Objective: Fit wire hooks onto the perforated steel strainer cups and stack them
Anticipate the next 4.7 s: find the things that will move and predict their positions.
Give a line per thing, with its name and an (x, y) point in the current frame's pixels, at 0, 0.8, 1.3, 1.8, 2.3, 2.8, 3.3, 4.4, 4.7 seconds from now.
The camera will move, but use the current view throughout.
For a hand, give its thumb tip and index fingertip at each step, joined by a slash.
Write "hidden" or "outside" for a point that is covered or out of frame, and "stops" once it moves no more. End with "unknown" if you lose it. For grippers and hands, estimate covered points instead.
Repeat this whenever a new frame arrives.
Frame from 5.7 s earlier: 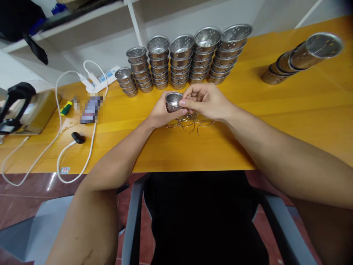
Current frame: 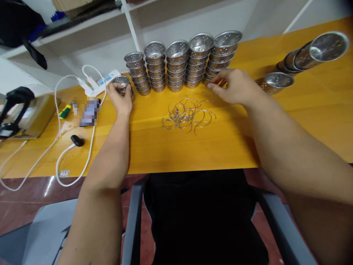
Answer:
perforated steel strainer cup: (122, 84) (121, 87) (121, 87) (121, 86) (122, 85) (137, 85) (160, 95) (177, 101) (176, 102)
curved wire hook: hidden hidden hidden (181, 108) (187, 102) (192, 93) (190, 86) (180, 91) (180, 94)
left hand: (127, 87)/(120, 88) (131, 85)/(116, 84) (131, 77)/(118, 83) (132, 78)/(117, 81) (133, 80)/(117, 78) (152, 85)/(131, 73) (175, 98)/(159, 83) (187, 115)/(175, 87) (187, 114)/(176, 90)
right hand: (209, 87)/(209, 87) (189, 105)/(190, 101) (184, 110)/(183, 114) (184, 106)/(182, 109) (190, 103)/(188, 104) (191, 99)/(191, 96) (186, 88)/(189, 90) (176, 97)/(177, 92) (176, 97)/(177, 96)

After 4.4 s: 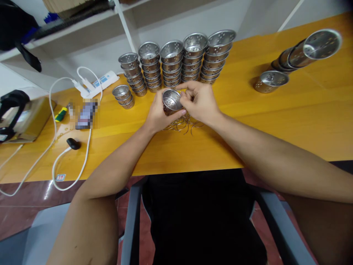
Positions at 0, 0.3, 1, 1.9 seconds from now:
curved wire hook: (176, 91) (176, 95) (174, 101) (173, 103)
right hand: (172, 98)/(173, 93) (172, 98)/(173, 97) (171, 105)/(177, 101) (170, 108)/(175, 100)

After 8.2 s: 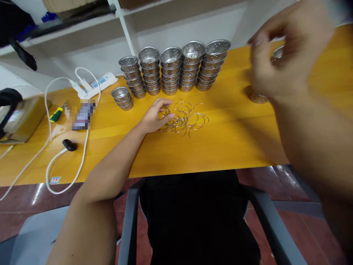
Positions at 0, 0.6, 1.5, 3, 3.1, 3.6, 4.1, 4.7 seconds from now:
perforated steel strainer cup: (121, 95) (121, 94) (119, 92) (162, 101) (160, 101) (158, 98) (166, 104) (169, 105)
curved wire hook: hidden hidden hidden (173, 109) (173, 108) (178, 92) (174, 95) (174, 97)
left hand: (172, 115)/(172, 105) (128, 89)/(112, 85) (129, 90)/(115, 87) (173, 114)/(159, 90) (172, 114)/(159, 90) (171, 111)/(156, 87) (175, 118)/(165, 94) (179, 121)/(168, 95)

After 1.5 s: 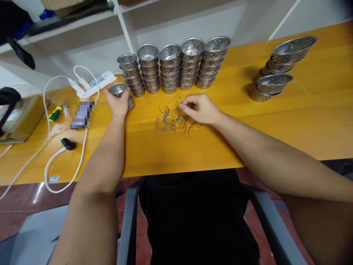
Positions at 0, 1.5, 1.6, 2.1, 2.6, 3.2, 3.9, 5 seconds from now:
perforated steel strainer cup: (119, 91) (161, 99) (160, 100) (158, 97) (166, 103) (169, 104) (167, 107) (164, 103)
curved wire hook: hidden (173, 108) (173, 107) (177, 90) (173, 93) (174, 95) (172, 103) (170, 104)
left hand: (128, 88)/(114, 86) (172, 113)/(158, 88) (171, 113)/(158, 88) (170, 110)/(156, 86) (175, 117)/(164, 93) (179, 119)/(167, 94) (177, 120)/(170, 100) (176, 115)/(166, 94)
right hand: (175, 107)/(185, 112) (173, 109)/(171, 110) (175, 107)/(172, 109) (177, 94)/(179, 93) (171, 99)/(169, 100) (171, 100)/(169, 99) (171, 107)/(175, 105) (167, 112)/(170, 106)

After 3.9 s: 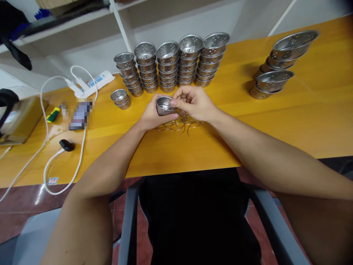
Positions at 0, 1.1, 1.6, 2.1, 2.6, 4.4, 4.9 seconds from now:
perforated steel strainer cup: (165, 106) (162, 102) (171, 99) (297, 59) (287, 70) (282, 71) (282, 71)
left hand: (176, 119)/(168, 99) (174, 114)/(165, 93) (176, 120)/(165, 88) (171, 112)/(165, 91) (169, 112)/(164, 92) (138, 90)/(124, 86) (132, 95)/(122, 91)
right hand: (169, 106)/(173, 104) (165, 112)/(168, 105) (167, 114)/(166, 85) (265, 80)/(316, 39) (263, 94)/(302, 56) (209, 121)/(205, 109) (183, 117)/(182, 117)

